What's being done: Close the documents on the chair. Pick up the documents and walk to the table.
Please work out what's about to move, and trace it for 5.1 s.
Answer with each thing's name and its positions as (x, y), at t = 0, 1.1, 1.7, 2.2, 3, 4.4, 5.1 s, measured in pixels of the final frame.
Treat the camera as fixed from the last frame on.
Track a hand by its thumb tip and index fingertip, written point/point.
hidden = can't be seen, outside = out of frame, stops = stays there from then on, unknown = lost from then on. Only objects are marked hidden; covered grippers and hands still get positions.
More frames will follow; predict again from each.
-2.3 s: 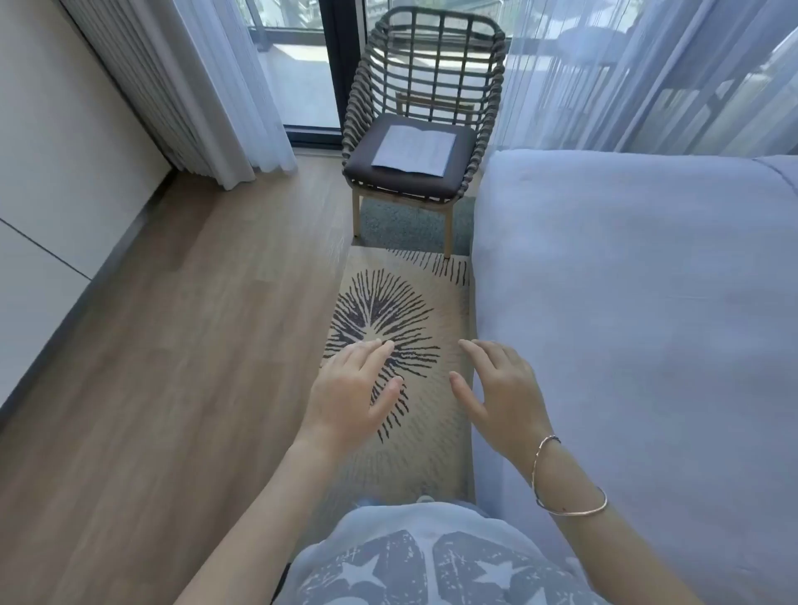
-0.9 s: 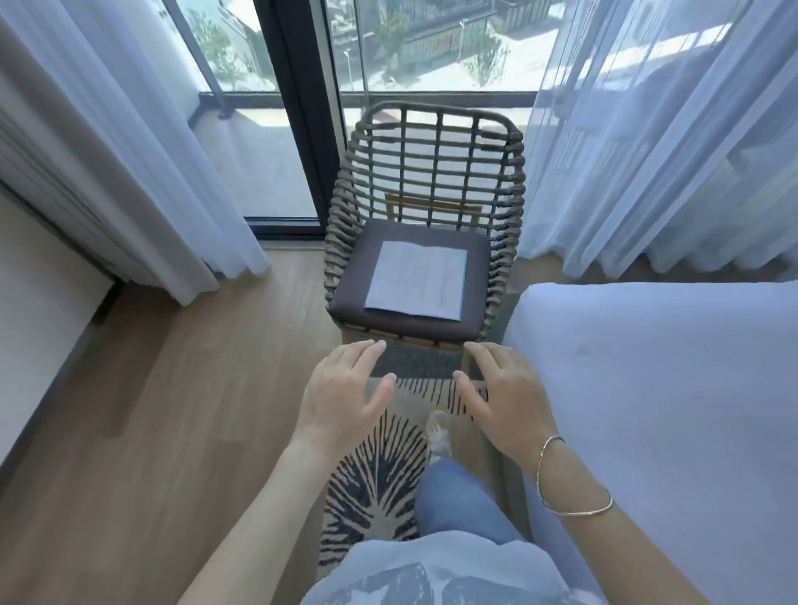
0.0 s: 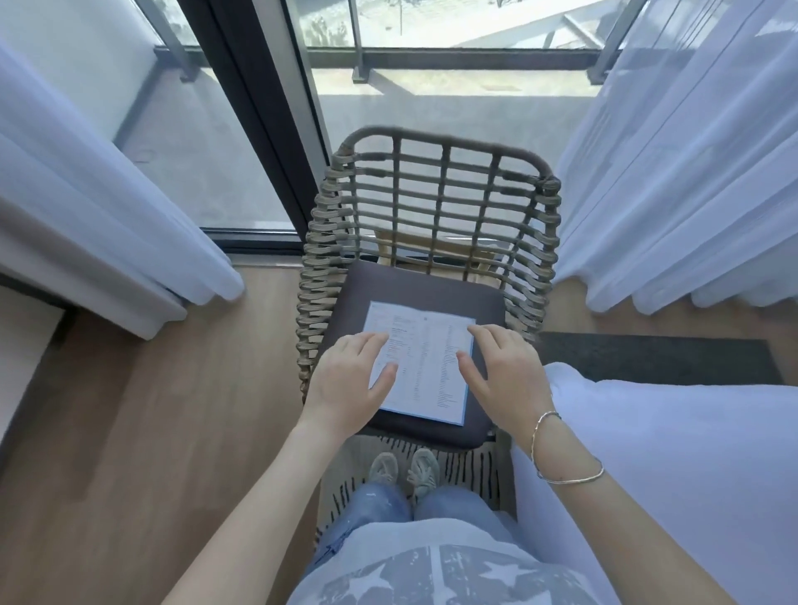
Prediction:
white brochure with blue border: (418, 361) (418, 361) (418, 361) (418, 361) (414, 361) (443, 365) (444, 365)
left hand: (389, 363)/(383, 336) (396, 380)/(396, 358) (395, 379)/(395, 362) (374, 373)/(353, 350) (372, 367)/(366, 345) (437, 382)/(438, 363) (444, 335)/(444, 319)
right hand: (463, 353)/(472, 332) (428, 383)/(433, 363) (429, 383)/(433, 363) (447, 386)/(460, 364) (446, 388)/(462, 365) (459, 382)/(467, 362) (453, 335)/(460, 318)

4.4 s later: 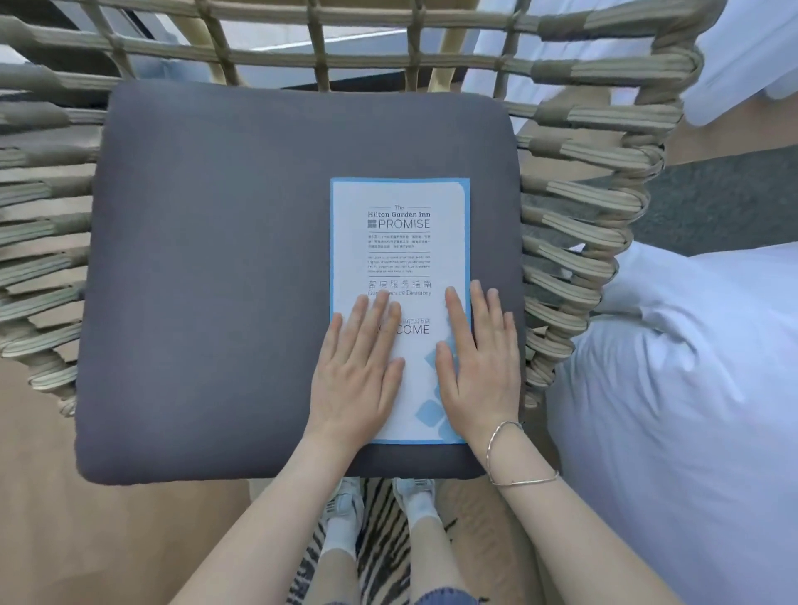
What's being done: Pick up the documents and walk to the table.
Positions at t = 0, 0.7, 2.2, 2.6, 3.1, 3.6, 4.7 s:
left hand: (394, 353)/(388, 307) (389, 238)/(382, 195) (379, 370)/(377, 325) (349, 380)/(343, 330) (353, 378)/(340, 320) (374, 352)/(370, 292) unknown
right hand: (444, 341)/(455, 290) (412, 235)/(421, 183) (392, 358)/(401, 313) (424, 371)/(438, 320) (437, 365)/(447, 302) (434, 341)/(457, 284) unknown

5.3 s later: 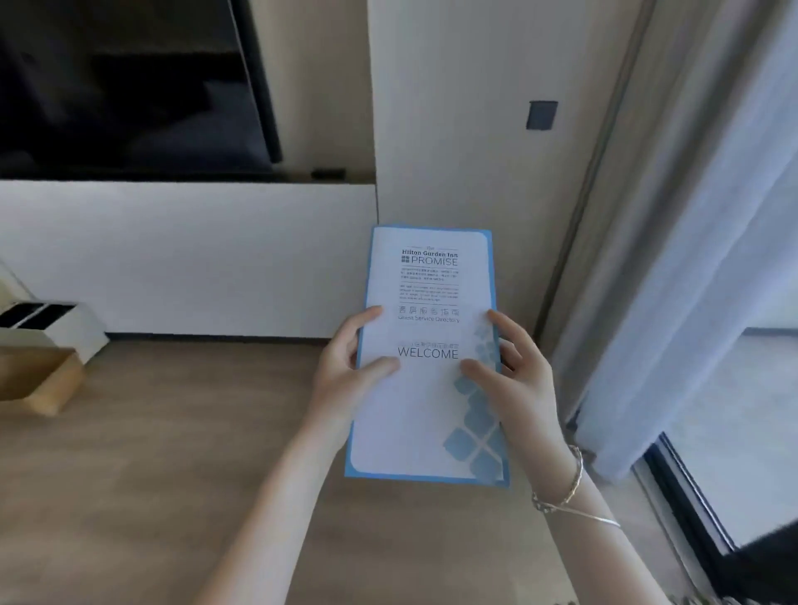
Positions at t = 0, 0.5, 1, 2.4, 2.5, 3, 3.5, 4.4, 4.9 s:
white brochure with blue border: (429, 352) (218, 307) (54, 324) outside outside outside outside outside outside
left hand: (399, 367)/(389, 313) (194, 328)/(171, 290) (30, 345)/outside outside outside outside outside outside outside
right hand: (465, 368)/(483, 318) (253, 309)/(254, 268) (90, 317)/(77, 286) outside outside outside outside outside outside

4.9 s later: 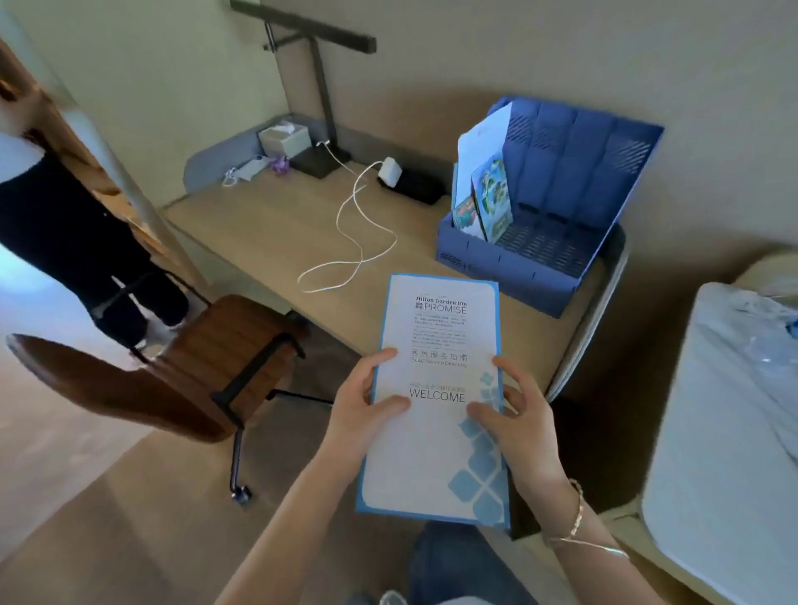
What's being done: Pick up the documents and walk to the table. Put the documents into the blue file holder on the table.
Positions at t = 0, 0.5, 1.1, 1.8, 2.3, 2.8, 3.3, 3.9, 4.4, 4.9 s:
white brochure with blue border: (438, 394) (472, 284) (497, 244) (528, 156) (519, 160) (503, 181) (496, 181) (490, 174) (485, 177) (481, 178)
left hand: (406, 408)/(399, 360) (446, 286)/(450, 254) (470, 243)/(482, 213) (497, 171)/(510, 134) (498, 179)/(502, 146) (491, 203)/(489, 177) (487, 208)/(487, 180) (487, 207)/(486, 182) (480, 216)/(483, 189) (477, 215)/(481, 190)
right hand: (470, 408)/(490, 365) (493, 300)/(517, 273) (514, 263)/(545, 239) (539, 183)/(569, 150) (530, 188)/(548, 168) (515, 205)/(530, 186) (505, 213)/(519, 178) (503, 207)/(515, 167) (499, 210)/(510, 171) (497, 212)/(506, 172)

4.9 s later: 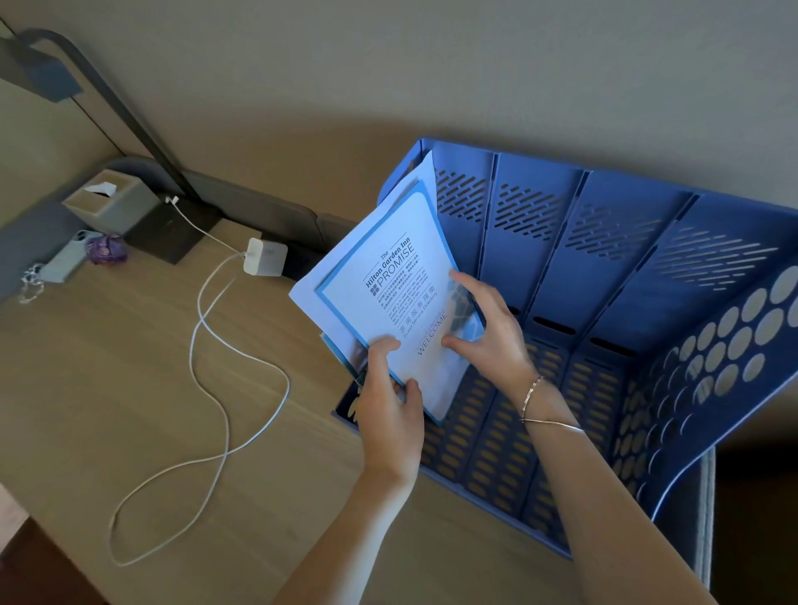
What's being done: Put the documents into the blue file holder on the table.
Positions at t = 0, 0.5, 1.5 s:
white brochure with blue border: (405, 297) (411, 296) (421, 294)
right hand: (446, 344)/(452, 275) (448, 345)/(457, 277) (458, 343)/(469, 279)

